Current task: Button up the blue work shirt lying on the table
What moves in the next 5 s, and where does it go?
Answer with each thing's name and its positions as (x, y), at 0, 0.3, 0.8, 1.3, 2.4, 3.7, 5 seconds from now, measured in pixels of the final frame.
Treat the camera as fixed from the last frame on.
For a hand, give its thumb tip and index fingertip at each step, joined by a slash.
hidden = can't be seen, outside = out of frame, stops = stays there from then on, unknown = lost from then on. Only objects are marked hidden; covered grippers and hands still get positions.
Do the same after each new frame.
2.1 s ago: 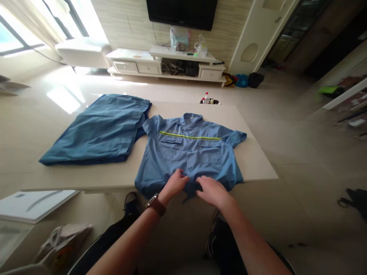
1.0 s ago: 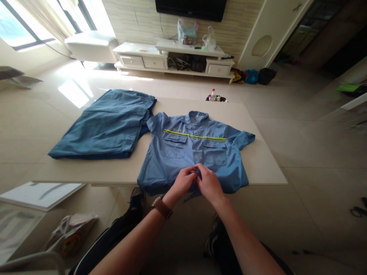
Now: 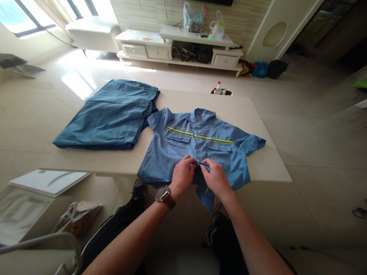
blue work shirt with yellow stripe: (198, 150) (198, 150) (199, 151) (199, 151) (200, 154) (199, 157) (200, 160)
left hand: (194, 164)/(197, 166) (195, 165)/(199, 167) (196, 166)/(202, 169) (196, 167)/(203, 172) (197, 180)/(202, 185) (201, 171)/(198, 166) (196, 166)/(200, 164)

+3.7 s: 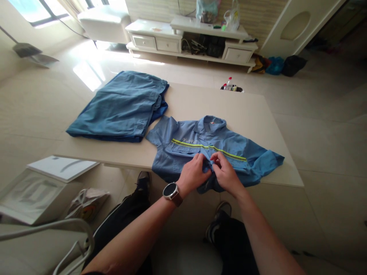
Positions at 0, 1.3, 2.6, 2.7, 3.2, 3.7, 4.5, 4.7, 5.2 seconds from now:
blue work shirt with yellow stripe: (208, 154) (208, 157) (208, 157) (208, 157) (208, 157) (209, 159) (205, 162) stops
left hand: (210, 169)/(206, 163) (205, 163)/(209, 161) (205, 165)/(207, 170) (205, 165)/(207, 170) (207, 165)/(209, 169) (207, 170)/(205, 176) (205, 167)/(203, 160) (203, 165)/(203, 164) (204, 164)/(207, 167)

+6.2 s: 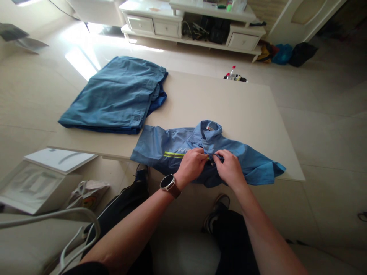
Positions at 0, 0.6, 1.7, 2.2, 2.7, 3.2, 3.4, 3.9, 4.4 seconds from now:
blue work shirt with yellow stripe: (208, 155) (208, 155) (208, 157) (208, 157) (208, 157) (208, 158) (207, 160) (208, 149) (210, 127)
left hand: (208, 158)/(207, 164) (207, 158)/(205, 166) (206, 157)/(207, 162) (205, 155)/(208, 156) (204, 155)/(207, 160) (205, 158)/(203, 153) (192, 156)/(187, 146) (198, 131)/(193, 121) (200, 86)/(195, 81)
right hand: (214, 155)/(213, 159) (214, 156)/(211, 156) (213, 155)/(214, 159) (212, 156)/(210, 158) (212, 156)/(209, 159) (214, 155)/(214, 157) (220, 155)/(219, 153) (220, 135)/(224, 129) (223, 86)/(225, 87)

